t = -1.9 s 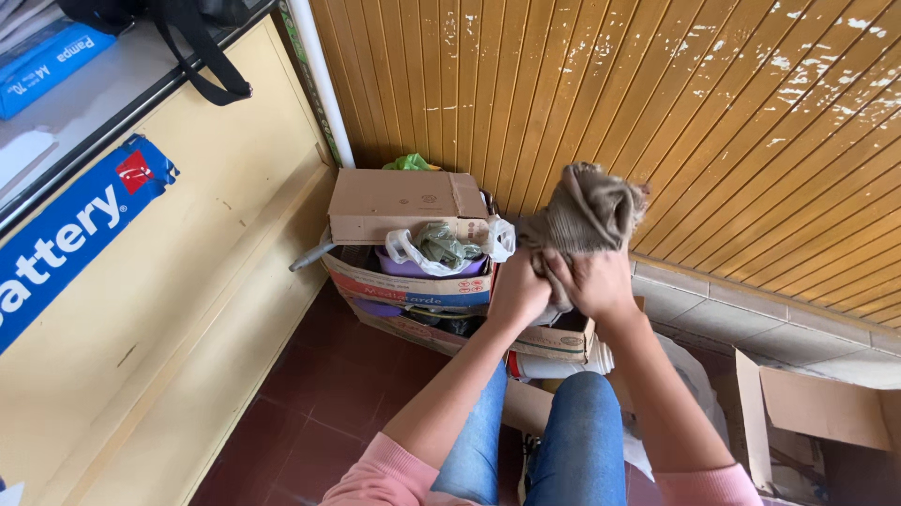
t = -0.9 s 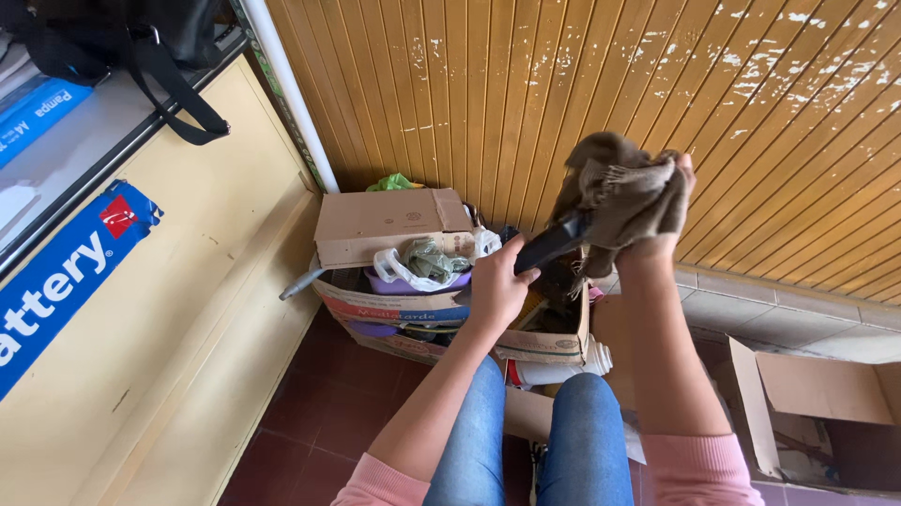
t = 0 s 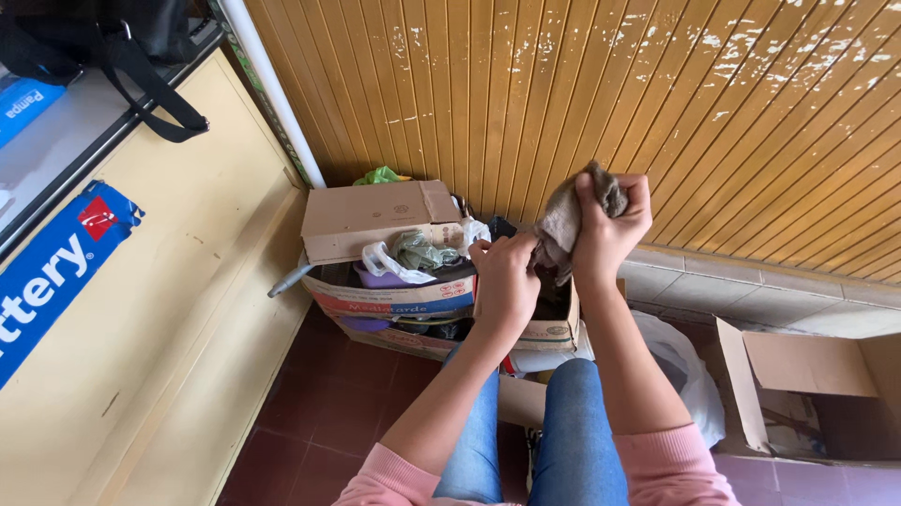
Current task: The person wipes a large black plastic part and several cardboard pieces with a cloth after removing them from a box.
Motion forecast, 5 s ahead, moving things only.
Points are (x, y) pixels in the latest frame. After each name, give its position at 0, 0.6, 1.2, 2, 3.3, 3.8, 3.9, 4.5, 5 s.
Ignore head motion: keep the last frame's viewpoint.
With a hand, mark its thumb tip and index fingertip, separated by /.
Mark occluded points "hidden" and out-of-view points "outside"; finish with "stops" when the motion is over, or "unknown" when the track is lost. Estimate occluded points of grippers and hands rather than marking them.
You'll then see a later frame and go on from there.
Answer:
brown cloth: (569, 221) (647, 174) (588, 202) (558, 226) (577, 248) (626, 219) (632, 216) (607, 253) (615, 227)
large black plastic cover: (528, 230) (522, 231) (533, 255) (526, 240) (543, 265) (549, 266) (547, 277) (558, 272) (540, 268)
left hand: (527, 256)/(540, 253) (512, 262)/(500, 243) (520, 263)/(516, 248) (537, 272)/(529, 235) (567, 291)/(552, 255) (553, 289)/(534, 255) (549, 288)/(529, 256) (558, 283)/(540, 251) (541, 275)/(521, 248)
right hand: (580, 170)/(600, 183) (650, 139)/(635, 150) (614, 143)/(590, 178) (580, 171)/(579, 172) (599, 193)/(595, 209) (670, 159)/(631, 184) (690, 176)/(650, 182) (615, 192)/(604, 200) (666, 191)/(639, 207)

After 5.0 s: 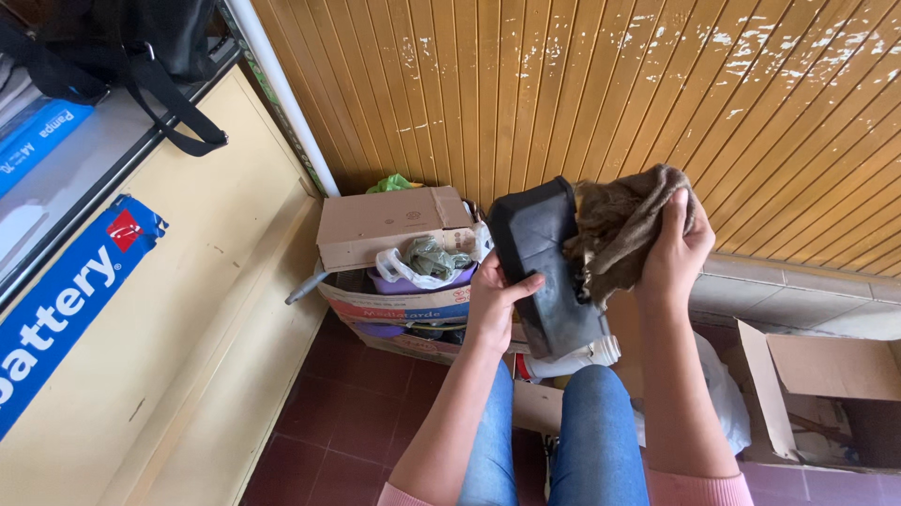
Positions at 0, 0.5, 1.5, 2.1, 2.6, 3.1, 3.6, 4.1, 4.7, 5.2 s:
brown cloth: (624, 228) (572, 207) (569, 242) (552, 289) (643, 236) (587, 248) (596, 279) (630, 285) (617, 300) (618, 311)
large black plastic cover: (549, 270) (530, 252) (513, 227) (519, 240) (508, 253) (503, 257) (514, 263) (524, 257) (506, 247) (512, 260)
left hand: (551, 277)/(530, 251) (555, 274)/(548, 255) (504, 239)/(511, 234) (503, 249)/(509, 235) (508, 247)/(498, 236) (531, 267)/(517, 261) (521, 275)/(518, 234) (504, 267)/(496, 226) (502, 253)/(503, 212) (490, 243)/(506, 214)
right hand: (674, 190)/(648, 207) (551, 244)/(556, 194) (525, 275)/(557, 224) (566, 254)/(567, 268) (701, 221)/(663, 219) (569, 256)/(585, 216) (596, 235)/(607, 246) (608, 244)/(626, 223) (587, 276)/(595, 268) (598, 293)/(596, 287)

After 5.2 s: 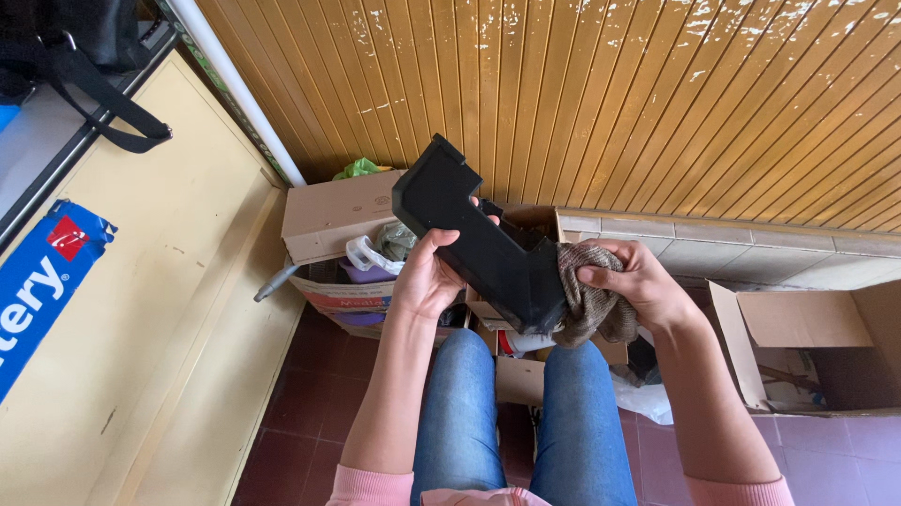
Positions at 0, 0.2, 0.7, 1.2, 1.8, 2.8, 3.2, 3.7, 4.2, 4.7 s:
brown cloth: (588, 291) (591, 297) (580, 286) (590, 303) (579, 296) (531, 258) (562, 264) (578, 258) (562, 226) (587, 252)
large black plastic cover: (480, 246) (481, 244) (471, 232) (478, 247) (479, 247) (473, 225) (475, 226) (467, 228) (476, 236) (488, 239)
left hand: (456, 230)/(471, 199) (461, 231)/(471, 202) (480, 240)/(475, 209) (455, 237)/(462, 201) (474, 238)/(473, 212) (477, 223)/(476, 223) (458, 228)/(456, 235) (449, 226)/(448, 243) (502, 238)/(494, 235) (501, 250)/(488, 232)
right hand: (568, 275)/(566, 268) (573, 283)/(568, 272) (558, 276)/(567, 261) (586, 277)/(580, 256) (556, 255)/(559, 259) (526, 269)/(528, 240) (568, 261)/(567, 232) (562, 267)/(554, 240) (519, 245)/(538, 214) (577, 241)/(598, 199)

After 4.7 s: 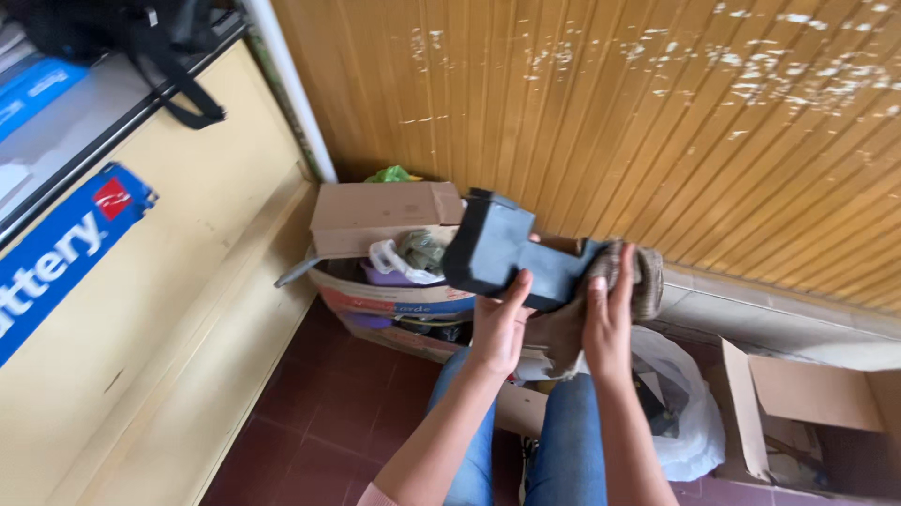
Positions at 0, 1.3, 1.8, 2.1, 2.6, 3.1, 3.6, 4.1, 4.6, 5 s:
brown cloth: (612, 288) (620, 326) (574, 190) (539, 236) (549, 211) (550, 197) (554, 181) (564, 182) (519, 239) (522, 245)
large black plastic cover: (518, 260) (505, 259) (526, 252) (518, 236) (528, 237) (523, 245) (521, 246) (531, 263) (531, 257) (534, 248)
left hand: (530, 272)/(518, 253) (459, 247)/(548, 236) (506, 249)/(521, 233) (500, 209)/(532, 242) (529, 257)/(530, 234) (534, 240)/(538, 217) (540, 266)/(543, 238) (543, 265)/(549, 239) (553, 281)/(560, 253) (539, 276)/(538, 251)
right hand: (605, 276)/(631, 238) (666, 330)/(661, 303) (535, 215)/(553, 182) (516, 267)/(522, 230) (517, 245)/(521, 211) (524, 212)/(547, 189) (553, 204)/(548, 192) (564, 220)/(566, 195) (504, 252)/(514, 229) (524, 246)/(520, 239)

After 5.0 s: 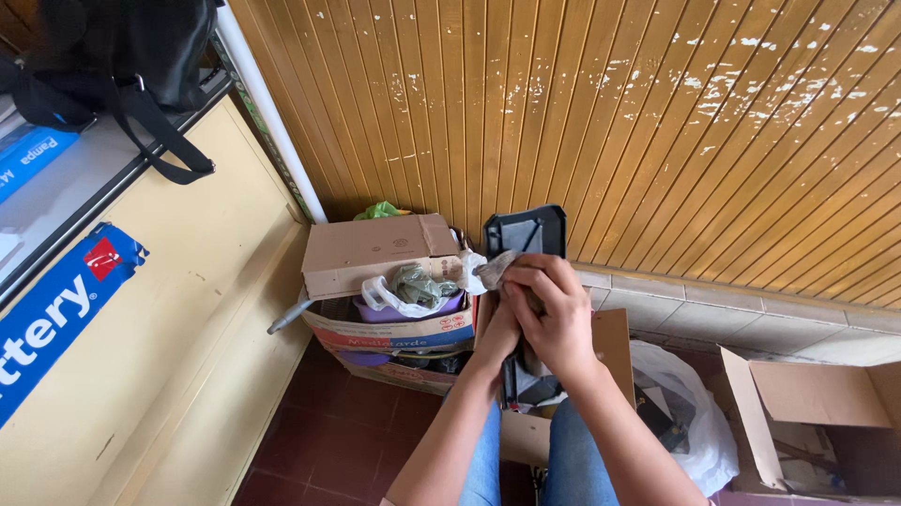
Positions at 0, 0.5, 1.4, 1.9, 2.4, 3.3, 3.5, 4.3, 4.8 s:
brown cloth: (510, 277) (553, 273) (521, 289) (525, 276) (526, 349) (529, 307) (525, 362) (522, 371) (534, 399)
large black plastic cover: (525, 274) (521, 278) (499, 253) (516, 250) (481, 241) (494, 240) (499, 235) (496, 234) (487, 235)
left hand: (532, 302)/(529, 277) (510, 288)/(505, 272) (466, 271)/(525, 235) (514, 270)/(512, 245) (439, 247)/(517, 216) (444, 264)/(523, 207) (464, 266)/(528, 206) (448, 253)/(527, 210) (453, 247)/(511, 210)
right hand: (512, 278)/(508, 272) (539, 276)/(543, 263) (525, 312)/(515, 297) (520, 298)/(519, 271) (536, 322)/(519, 312) (539, 333)/(526, 306) (538, 335)/(521, 312) (534, 342)/(516, 331) (551, 353)/(524, 334)

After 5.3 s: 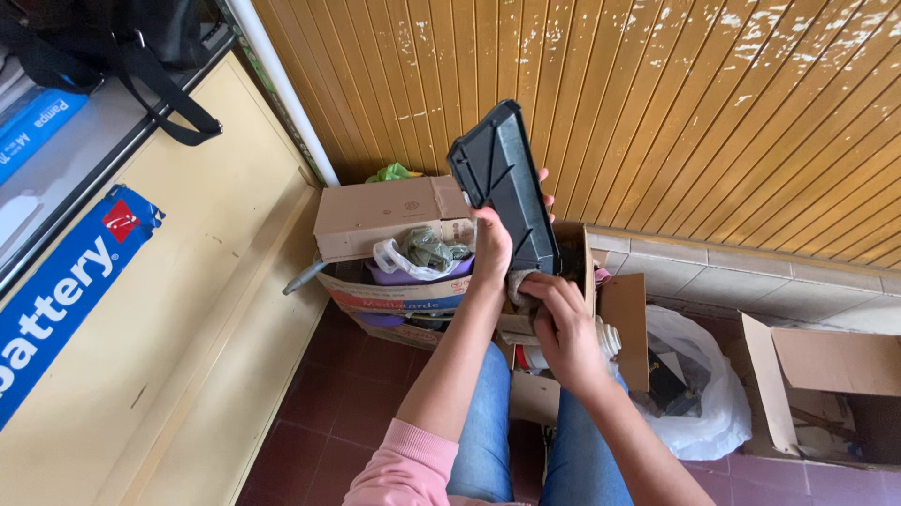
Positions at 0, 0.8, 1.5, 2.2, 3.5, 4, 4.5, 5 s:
brown cloth: (524, 292) (591, 313) (551, 229) (611, 281) (585, 240) (608, 274) (707, 335) (607, 318)
large black plastic cover: (508, 193) (486, 195) (515, 204) (559, 233) (558, 216) (555, 227) (577, 238) (621, 244)
left hand: (473, 211)/(517, 162) (442, 204)/(511, 160) (479, 213)/(543, 176) (539, 238)/(534, 228) (533, 234)/(536, 209) (524, 221)/(530, 204) (553, 213)/(559, 194) (522, 220)/(516, 204)
right hand: (549, 312)/(521, 292) (604, 273)/(588, 281) (552, 250)/(532, 228) (630, 235)/(617, 220) (553, 272)/(527, 252) (573, 317)/(574, 333) (650, 250)/(642, 249) (637, 258)/(629, 261)

